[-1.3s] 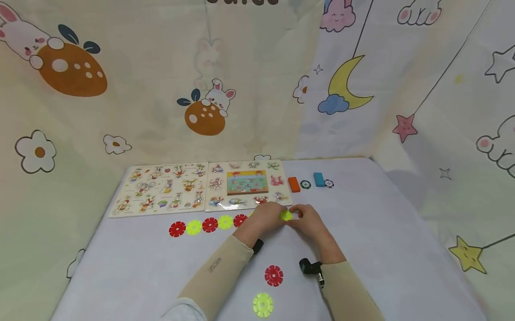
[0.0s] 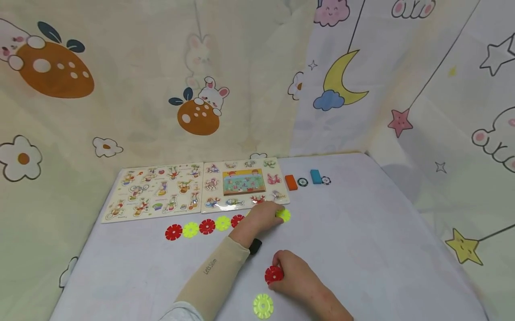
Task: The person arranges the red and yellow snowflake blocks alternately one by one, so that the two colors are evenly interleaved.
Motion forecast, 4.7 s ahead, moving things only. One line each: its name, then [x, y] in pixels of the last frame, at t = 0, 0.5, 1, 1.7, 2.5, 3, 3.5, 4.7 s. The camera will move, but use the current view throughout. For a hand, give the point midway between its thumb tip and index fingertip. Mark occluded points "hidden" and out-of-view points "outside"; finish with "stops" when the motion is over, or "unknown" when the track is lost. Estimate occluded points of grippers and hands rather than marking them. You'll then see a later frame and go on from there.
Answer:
red snowflake block: [274, 276] [278, 256] [301, 218] [297, 212] stops
yellow snowflake block: [263, 306] [263, 306] [263, 306] [263, 306] [263, 306] [263, 306] [263, 306] [311, 210]
left hand: [286, 217] [285, 218] [286, 218] [285, 218] [298, 214] stops
right hand: [273, 279] [277, 256] [302, 219] [303, 214] [303, 214] [290, 241] [262, 307] [311, 210]

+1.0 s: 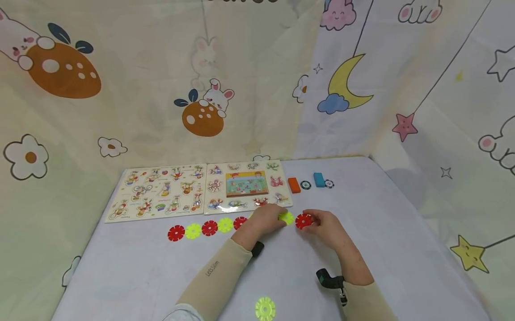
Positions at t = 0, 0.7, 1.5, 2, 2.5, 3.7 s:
yellow snowflake block: [265, 309] [265, 309] [265, 309] [265, 309] [265, 310] [314, 213]
left hand: [289, 221] [288, 220] [301, 217] stops
right hand: [305, 222] [306, 217] [306, 217] [293, 245] [265, 311] [314, 213]

